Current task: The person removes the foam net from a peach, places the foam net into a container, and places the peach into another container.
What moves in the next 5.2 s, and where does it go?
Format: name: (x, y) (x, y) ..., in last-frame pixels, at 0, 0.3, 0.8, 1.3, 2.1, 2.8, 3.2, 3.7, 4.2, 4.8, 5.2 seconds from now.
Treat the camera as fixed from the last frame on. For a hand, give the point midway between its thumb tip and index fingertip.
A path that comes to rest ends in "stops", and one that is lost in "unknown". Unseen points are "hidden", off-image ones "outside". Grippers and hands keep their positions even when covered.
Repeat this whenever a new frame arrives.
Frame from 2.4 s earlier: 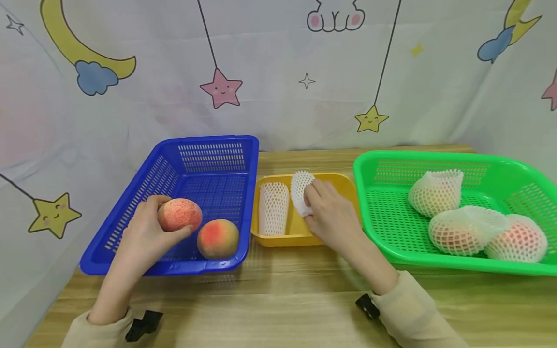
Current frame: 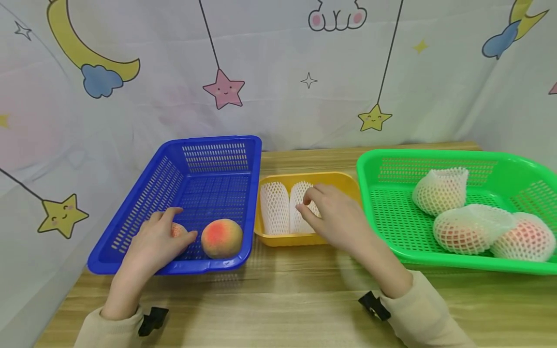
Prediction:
speckled red peach: (178, 233) (164, 240) stops
red and yellow peach: (460, 230) (460, 230) (460, 230) (460, 230) (460, 230) (460, 230) (460, 230) (460, 230) (452, 233) stops
white foam net: (472, 228) (472, 228) (472, 228) (472, 228) (472, 228) (472, 228) (472, 228) (472, 228) (445, 233) stops
left hand: (187, 220) (187, 216) (187, 206) (214, 213) (247, 215) (255, 221) stops
right hand: (297, 208) (301, 206) (306, 204) (315, 200) (350, 212) (384, 223) (402, 227) (443, 223) (446, 227) (438, 227) (437, 227)

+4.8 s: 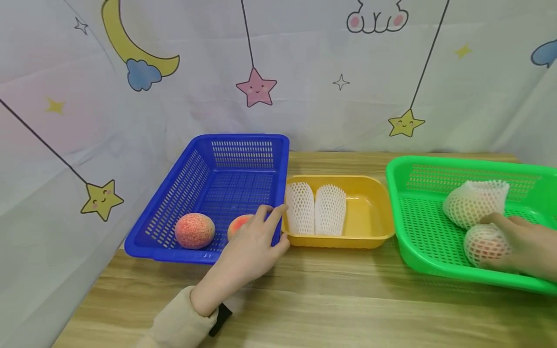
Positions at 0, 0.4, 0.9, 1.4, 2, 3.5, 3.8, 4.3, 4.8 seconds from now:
red and yellow peach: (489, 246) (489, 246) (476, 242) (458, 227) (436, 216) (420, 214) (405, 222) (380, 241) (365, 236)
white foam net: (493, 246) (493, 245) (482, 243) (467, 230) (447, 218) (454, 216) (443, 227) (410, 243) (394, 237)
left hand: (282, 218) (282, 219) (282, 219) (281, 218) (283, 219) (303, 226) (313, 229) (326, 242) (325, 232)
right hand: (472, 241) (471, 241) (460, 235) (446, 222) (426, 213) (403, 214) (386, 222) (364, 237) (357, 232)

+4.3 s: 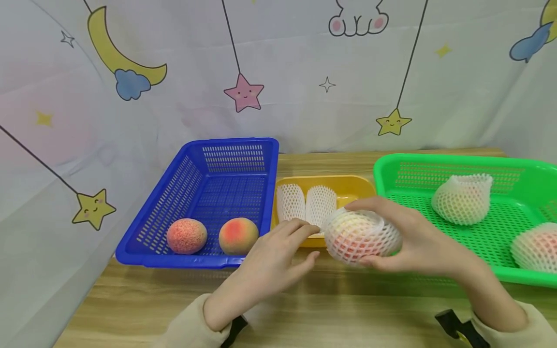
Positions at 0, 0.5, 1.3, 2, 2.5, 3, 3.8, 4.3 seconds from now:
red and yellow peach: (353, 237) (340, 234) (329, 228) (319, 224) (311, 218) (307, 216) (292, 206) (260, 199)
white foam net: (360, 236) (351, 233) (341, 229) (336, 225) (333, 218) (337, 215) (348, 204) (350, 196)
left hand: (314, 241) (311, 231) (312, 230) (305, 225) (298, 219) (299, 218) (285, 207) (252, 203)
right hand: (349, 235) (342, 230) (343, 221) (350, 222) (360, 214) (368, 209) (377, 202) (375, 196)

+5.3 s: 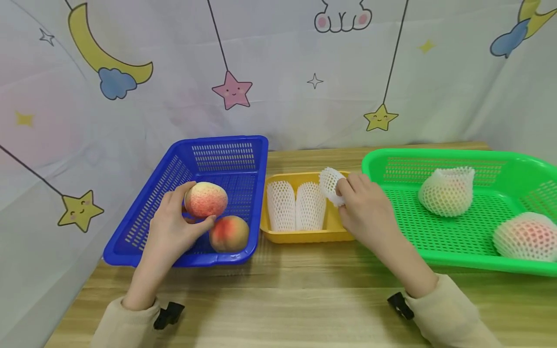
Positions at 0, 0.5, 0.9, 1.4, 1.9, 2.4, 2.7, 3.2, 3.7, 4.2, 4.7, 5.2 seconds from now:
red and yellow peach: (205, 200) (203, 204) (206, 207) (207, 210) (206, 211) (199, 209) stops
white foam net: (332, 186) (333, 188) (335, 192) (336, 198) stops
left hand: (202, 200) (199, 202) (202, 205) (202, 207) (201, 206) (198, 202) (199, 199) (215, 198) (239, 203) (257, 207) (264, 211) (261, 212)
right hand: (341, 197) (334, 200) (330, 212) (325, 218) (327, 216) (325, 207) (335, 200) (341, 199) (355, 192) (382, 184) (411, 187) (432, 204)

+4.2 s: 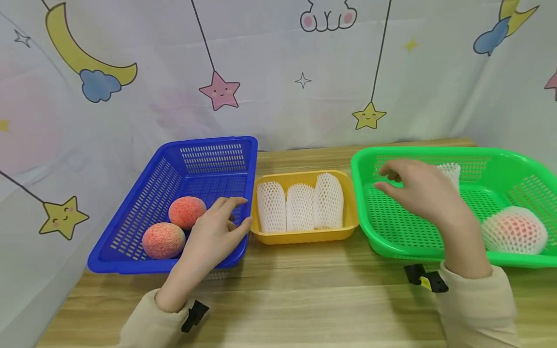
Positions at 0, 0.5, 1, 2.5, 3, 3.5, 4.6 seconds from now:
pale yellow and pink peach: (515, 232) (515, 232) (515, 232) hidden hidden (476, 217) (444, 198)
white foam net: (514, 232) (514, 232) (514, 232) hidden hidden (472, 220) (439, 205)
right hand: (371, 182) (399, 184) (420, 201) unknown

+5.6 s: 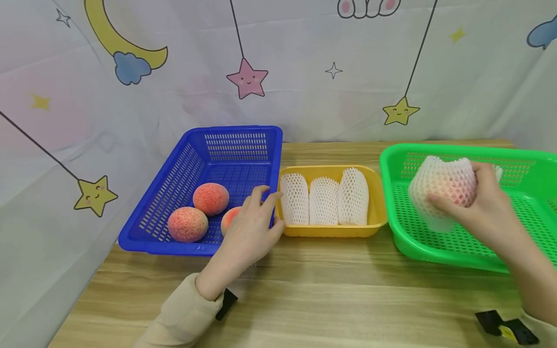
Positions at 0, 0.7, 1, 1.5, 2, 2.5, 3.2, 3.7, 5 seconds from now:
pale yellow and pink peach: (446, 188) (420, 182) (409, 183) (403, 184) (383, 188) (361, 196) (349, 200) (342, 202) (329, 208)
white foam net: (442, 191) (417, 184) (408, 184) (403, 184) (383, 187) (367, 196) (360, 201) (358, 202) (364, 199)
left hand: (276, 206) (276, 206) (276, 206) (278, 202) (292, 209) (322, 221) (325, 216) (324, 213) (321, 212)
right hand: (437, 182) (413, 173) (402, 171) (391, 177) (377, 183) (363, 190) (362, 189) (361, 191) (386, 189)

